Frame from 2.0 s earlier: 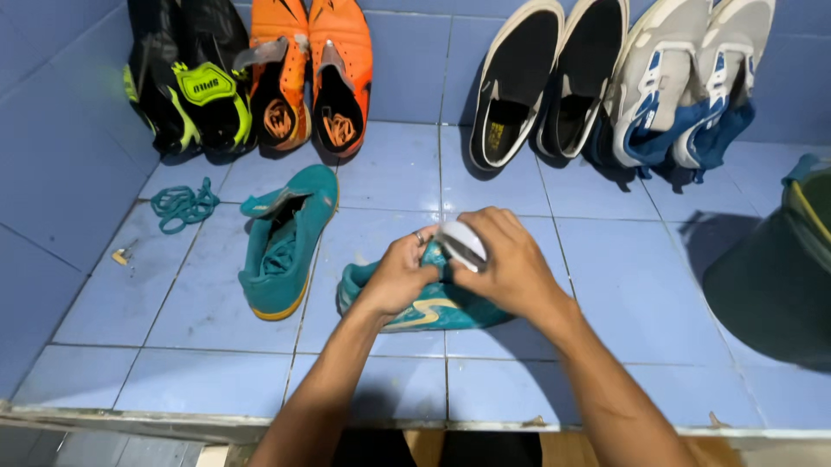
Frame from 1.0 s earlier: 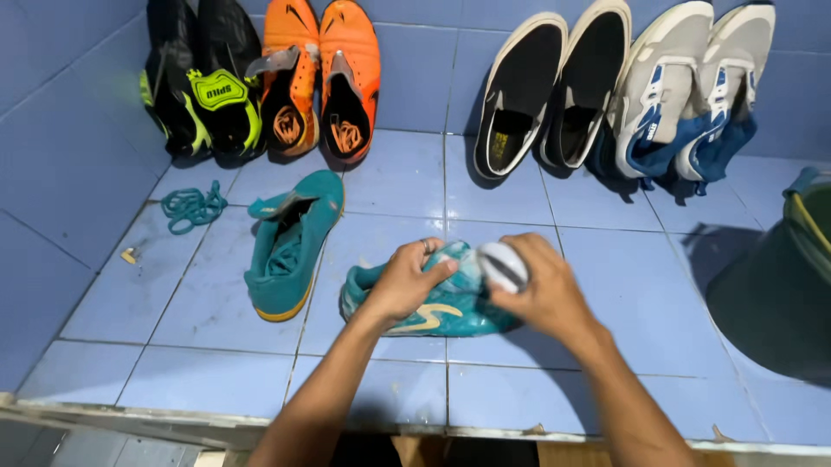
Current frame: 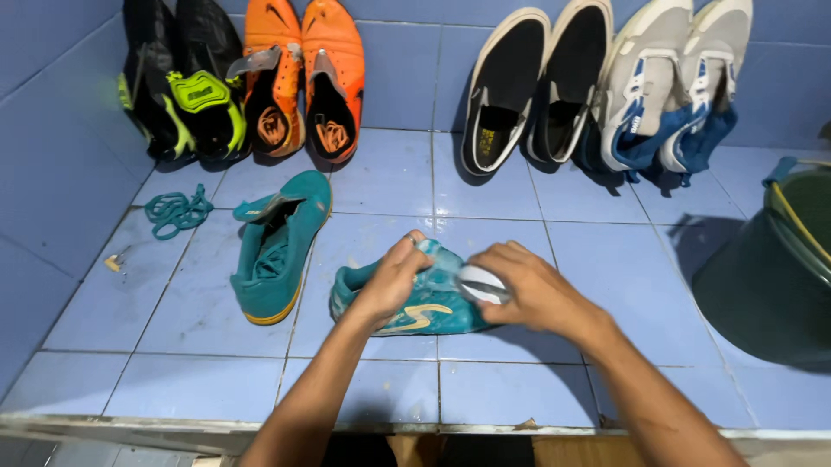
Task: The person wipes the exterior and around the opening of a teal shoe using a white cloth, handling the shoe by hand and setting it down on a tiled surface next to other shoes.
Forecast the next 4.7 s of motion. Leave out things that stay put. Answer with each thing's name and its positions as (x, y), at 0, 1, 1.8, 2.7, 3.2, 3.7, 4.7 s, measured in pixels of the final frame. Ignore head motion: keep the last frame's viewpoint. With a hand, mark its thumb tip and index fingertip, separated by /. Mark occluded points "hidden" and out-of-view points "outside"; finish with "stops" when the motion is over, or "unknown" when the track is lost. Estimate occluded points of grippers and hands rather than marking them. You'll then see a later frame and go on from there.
white scrub brush with dark stripe: (483, 285) (474, 287) (488, 281) (466, 287) (475, 288) (460, 287) (481, 287)
left hand: (432, 268)/(436, 262) (433, 260)/(432, 255) (435, 278)/(426, 251) (431, 257)/(432, 246) stops
right hand: (482, 317)/(469, 275) (474, 315)/(458, 280) (495, 307)/(481, 279) (469, 313)/(455, 290) (477, 313)/(462, 289) (461, 315)/(448, 291) (482, 315)/(471, 283)

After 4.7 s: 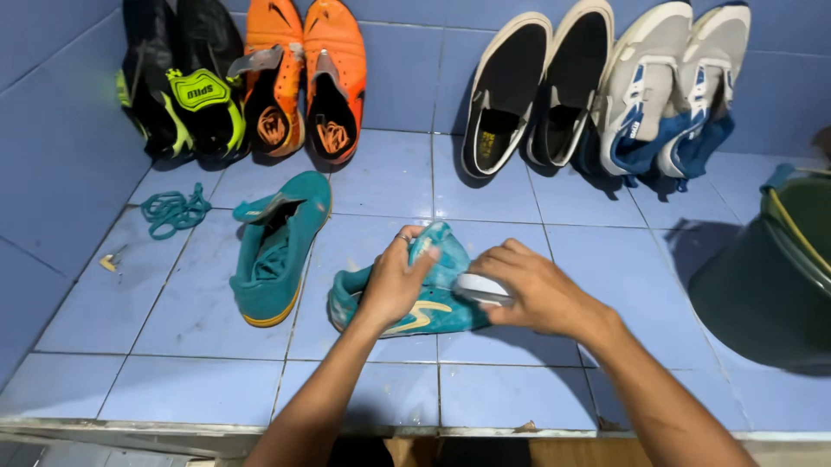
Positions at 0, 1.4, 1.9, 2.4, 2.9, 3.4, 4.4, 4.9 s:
white scrub brush with dark stripe: (482, 289) (470, 286) (487, 279) (485, 281) (477, 274) (472, 264) (473, 266) (466, 268)
left hand: (434, 261)/(432, 246) (431, 276)/(430, 263) (437, 270)/(428, 280) stops
right hand: (482, 317)/(472, 285) (468, 316)/(459, 278) (488, 307)/(481, 271) (489, 312)/(477, 273) (474, 305)/(464, 261) (469, 293)/(459, 252) (473, 298)/(463, 257) (461, 297)/(457, 254)

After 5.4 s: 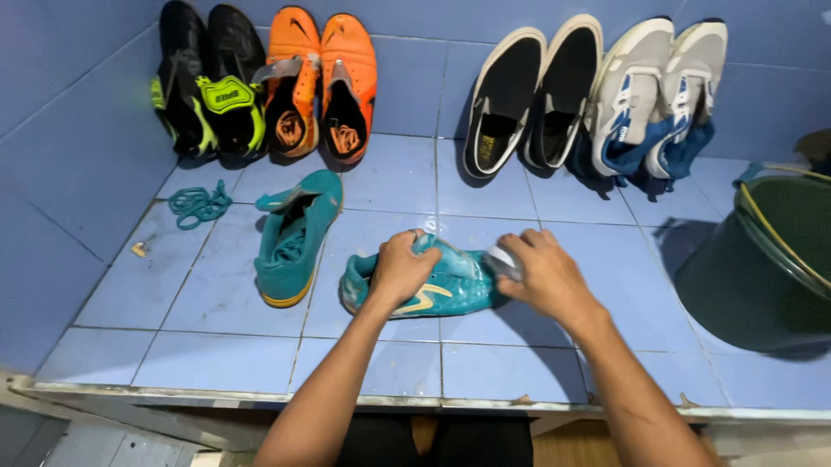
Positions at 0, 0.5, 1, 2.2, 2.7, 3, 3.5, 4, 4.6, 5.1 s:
teal shoe with cream logo: (432, 283) (429, 287) (428, 287) (416, 294) stops
white scrub brush with dark stripe: (505, 263) (488, 280) (490, 279) (455, 269) (454, 268) (451, 265) (443, 260) (433, 257) (433, 252) (444, 247)
left hand: (434, 260)/(432, 265) (427, 267)/(424, 258) (414, 285)/(409, 255) (394, 278)/(404, 282) (391, 279)/(391, 285) (391, 283)/(387, 288) stops
right hand: (504, 291)/(502, 251) (494, 306)/(485, 268) (491, 305)/(485, 267) (456, 296)/(444, 258) (457, 293)/(442, 261) (456, 289)/(438, 257) (445, 284)/(429, 252) (434, 282)/(415, 252) (435, 276)/(417, 245) (450, 274)/(430, 245)

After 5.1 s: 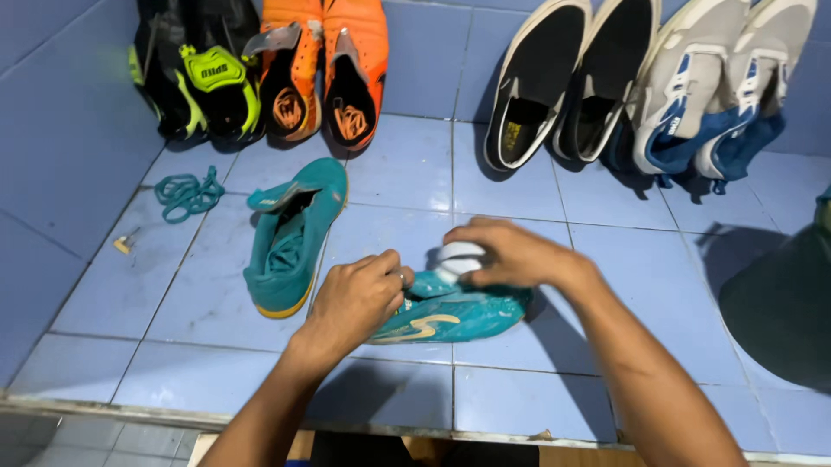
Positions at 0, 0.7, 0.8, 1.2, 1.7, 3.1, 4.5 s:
white scrub brush with dark stripe: (462, 258) (471, 262) (445, 269) (460, 275) (468, 279) (475, 271) (467, 279)
right hand: (468, 291)/(446, 254) (475, 290)/(456, 254) (448, 303)/(426, 260) (460, 303)/(441, 265) (474, 305)/(454, 273) (485, 298)/(462, 269) (477, 306)/(455, 281)

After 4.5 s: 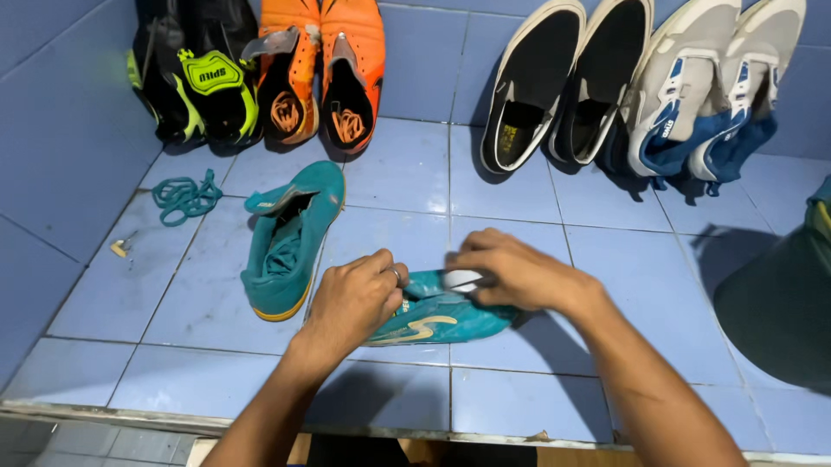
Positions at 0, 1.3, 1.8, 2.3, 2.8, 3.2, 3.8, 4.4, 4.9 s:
white scrub brush with dark stripe: (465, 279) (444, 304) (468, 306) (454, 306) (451, 306) (467, 310) (492, 304) (502, 298) (502, 296)
left hand: (400, 294)/(387, 300) (405, 317)/(388, 316) stops
right hand: (475, 306)/(453, 281) (445, 332)/(431, 291) (470, 334)/(456, 299) (451, 337)/(443, 294) (448, 335)/(438, 293) (464, 345)/(456, 300) (491, 339)/(483, 298) (504, 333)/(493, 294) (499, 331)/(493, 294)

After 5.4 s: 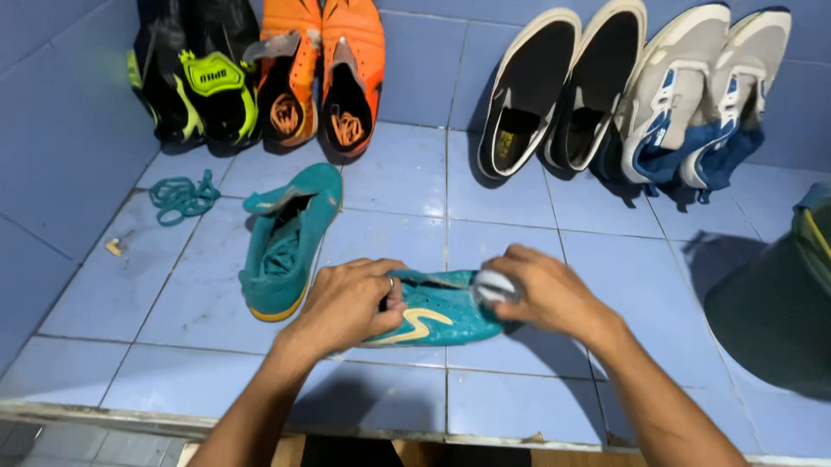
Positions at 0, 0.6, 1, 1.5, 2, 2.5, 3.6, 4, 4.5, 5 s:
white scrub brush with dark stripe: (496, 288) (496, 265) (479, 271) (489, 270) (501, 281) (517, 281) (519, 277) (502, 276) (486, 261) (477, 252)
left hand: (402, 317)/(382, 318) (405, 350)/(417, 258) (412, 344)/(418, 300) stops
right hand: (495, 318)/(486, 280) (492, 292)/(489, 255) (472, 299)/(466, 261) (485, 301)/(478, 262) (500, 313)/(493, 278) (519, 313)/(512, 274) (514, 311)/(510, 269) (499, 307)/(489, 275) (478, 289)/(470, 260) (471, 282)/(463, 256)

